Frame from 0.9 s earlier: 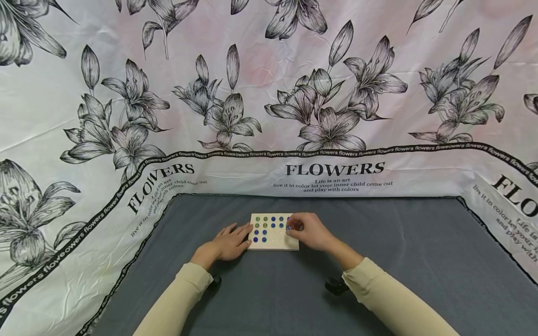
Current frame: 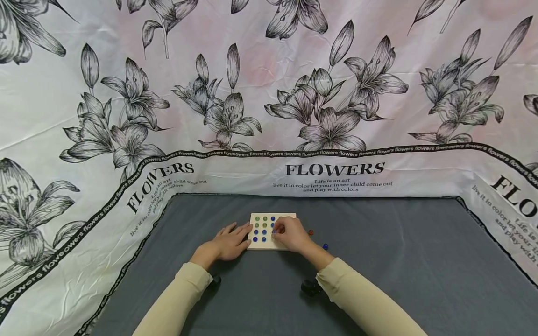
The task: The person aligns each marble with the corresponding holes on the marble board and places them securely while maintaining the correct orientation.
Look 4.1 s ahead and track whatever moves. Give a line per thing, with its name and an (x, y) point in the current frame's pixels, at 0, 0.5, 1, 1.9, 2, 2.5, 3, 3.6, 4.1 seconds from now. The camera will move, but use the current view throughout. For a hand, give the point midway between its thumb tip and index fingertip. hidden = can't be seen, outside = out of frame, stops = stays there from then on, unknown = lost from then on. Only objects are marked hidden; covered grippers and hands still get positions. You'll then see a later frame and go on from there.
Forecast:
right hand: (277, 233) (276, 232) (278, 231) (310, 231) (314, 231) (325, 236) (325, 244) stops

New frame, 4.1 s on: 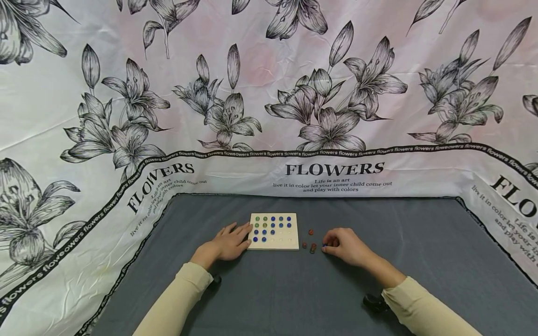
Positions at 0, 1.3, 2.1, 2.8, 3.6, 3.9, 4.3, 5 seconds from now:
blue marble: (324, 245) (308, 233) (290, 234) (277, 236) (274, 238) stops
right hand: (326, 246) (310, 236) (291, 236) (279, 238) (276, 237) (277, 239) (288, 236) (312, 229)

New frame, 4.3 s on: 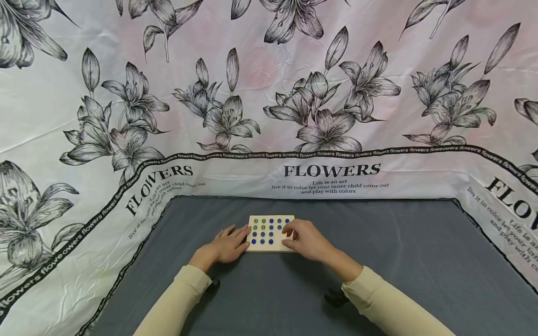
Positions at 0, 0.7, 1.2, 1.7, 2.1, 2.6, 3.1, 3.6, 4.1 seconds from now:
red marble: (309, 232) (309, 232) (309, 232) (310, 231) (310, 229) (304, 225) (289, 228) (281, 231) (280, 232)
right hand: (286, 237) (310, 230) (311, 230) (312, 232) (313, 230) (307, 228) (292, 229) (285, 234) (284, 234)

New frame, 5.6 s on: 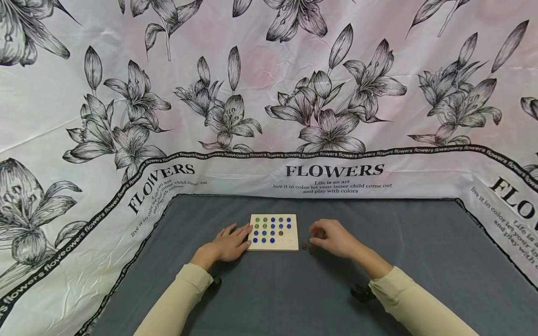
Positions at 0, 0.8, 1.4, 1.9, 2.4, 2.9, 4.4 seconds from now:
red marble: (313, 247) (313, 247) (314, 245) (317, 239) (317, 235) (308, 232) (282, 239)
right hand: (313, 236) (317, 244) (317, 245) (320, 241) (319, 236) (309, 234) (284, 239)

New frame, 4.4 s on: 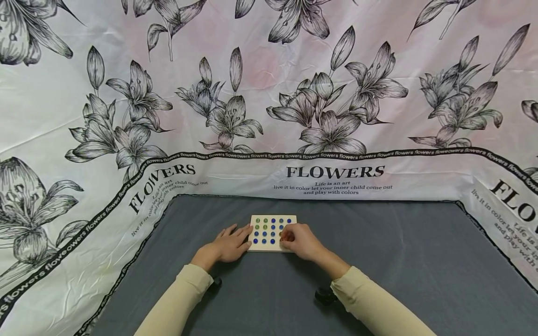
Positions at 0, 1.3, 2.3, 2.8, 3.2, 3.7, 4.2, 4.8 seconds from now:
red marble: (312, 252) (312, 252) (312, 252) (312, 252) (312, 251) (312, 242) (309, 235) (304, 230)
right hand: (285, 240) (306, 238) (313, 250) (313, 253) (314, 252) (314, 242) (311, 236) (307, 231)

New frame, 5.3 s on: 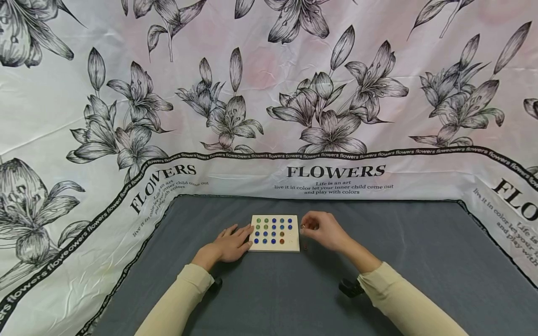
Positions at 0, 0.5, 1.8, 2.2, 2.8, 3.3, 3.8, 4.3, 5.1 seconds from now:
red marble: (302, 227) (299, 228) (291, 232) stops
right hand: (305, 228) (302, 228) (294, 234) (294, 234) (304, 236) (310, 240) (311, 245) stops

